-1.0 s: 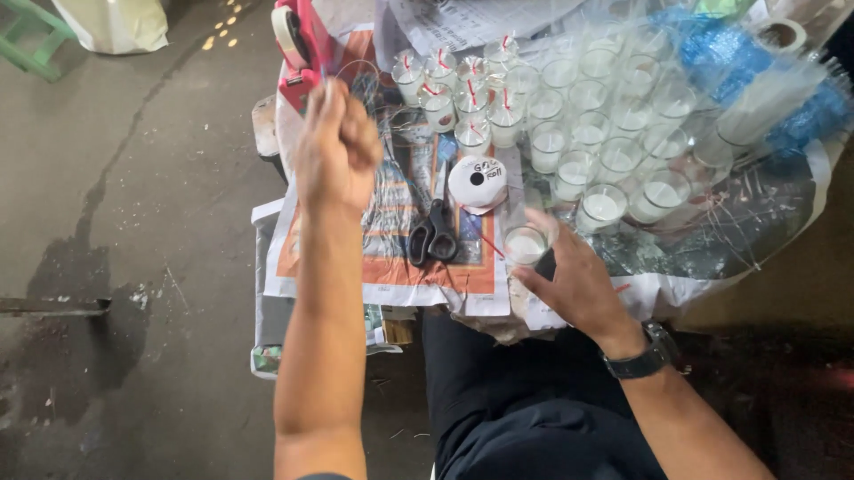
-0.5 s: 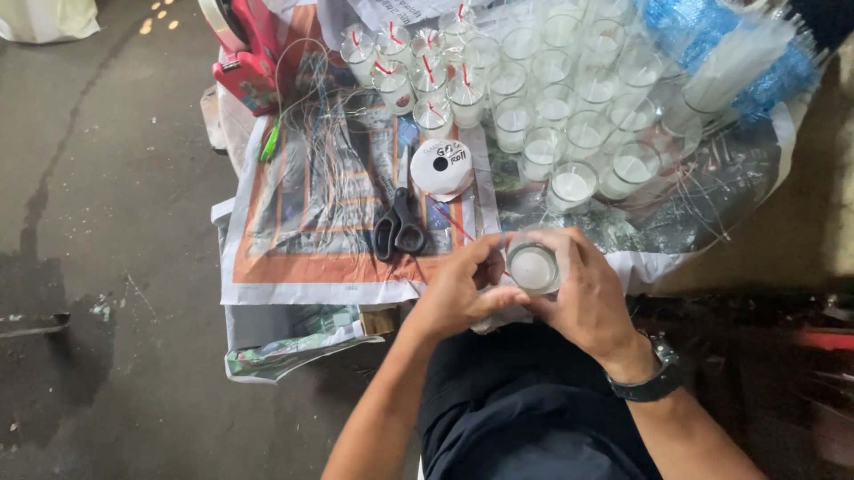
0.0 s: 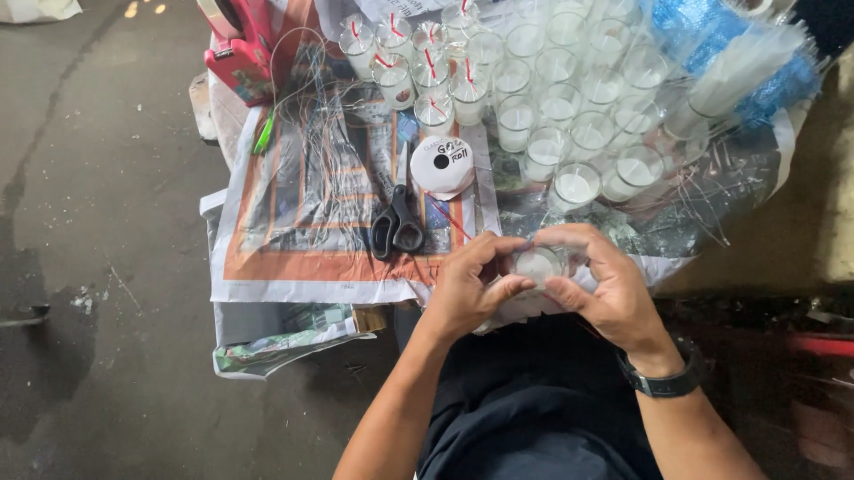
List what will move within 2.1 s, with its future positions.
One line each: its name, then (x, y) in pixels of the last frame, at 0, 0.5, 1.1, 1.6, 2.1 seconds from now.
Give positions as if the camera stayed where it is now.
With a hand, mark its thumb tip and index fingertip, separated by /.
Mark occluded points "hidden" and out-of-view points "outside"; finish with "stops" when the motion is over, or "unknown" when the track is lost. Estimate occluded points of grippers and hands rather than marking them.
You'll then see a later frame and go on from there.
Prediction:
left hand: (532, 280)/(525, 242) (532, 266)/(529, 260) (540, 262)/(531, 265) (532, 269)/(524, 255) (531, 268)/(523, 254)
right hand: (539, 284)/(538, 237) (554, 270)/(549, 237) (555, 269)/(540, 251) (546, 269)/(536, 253) (536, 269)/(531, 256)

